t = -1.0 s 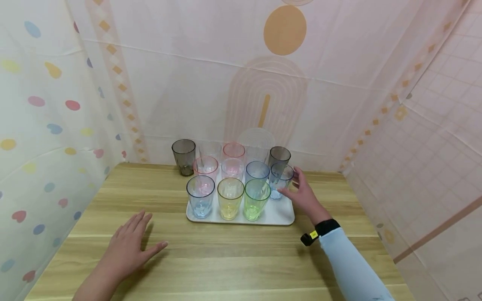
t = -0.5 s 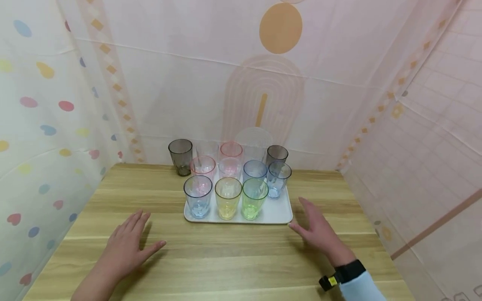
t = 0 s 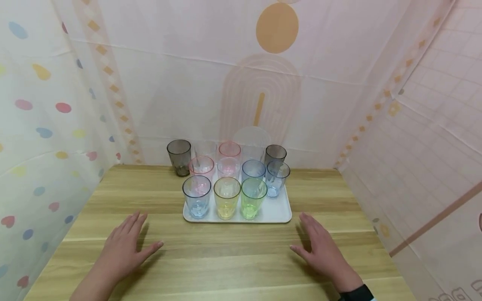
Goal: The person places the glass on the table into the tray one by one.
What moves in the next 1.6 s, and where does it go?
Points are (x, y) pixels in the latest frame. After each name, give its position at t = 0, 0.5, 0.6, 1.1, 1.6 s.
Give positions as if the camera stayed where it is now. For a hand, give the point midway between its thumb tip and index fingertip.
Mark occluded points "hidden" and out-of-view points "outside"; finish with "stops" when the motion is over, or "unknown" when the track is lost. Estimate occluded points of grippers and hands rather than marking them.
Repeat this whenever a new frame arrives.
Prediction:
left hand: (145, 227) (142, 177) (147, 166) (164, 149) (165, 151)

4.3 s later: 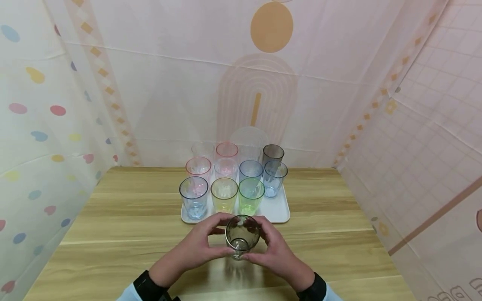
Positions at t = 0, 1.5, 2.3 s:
smoky gray glass: (242, 237) (279, 222) (278, 196)
left hand: (226, 233) (145, 227) (143, 227)
right hand: (232, 236) (271, 217) (269, 192)

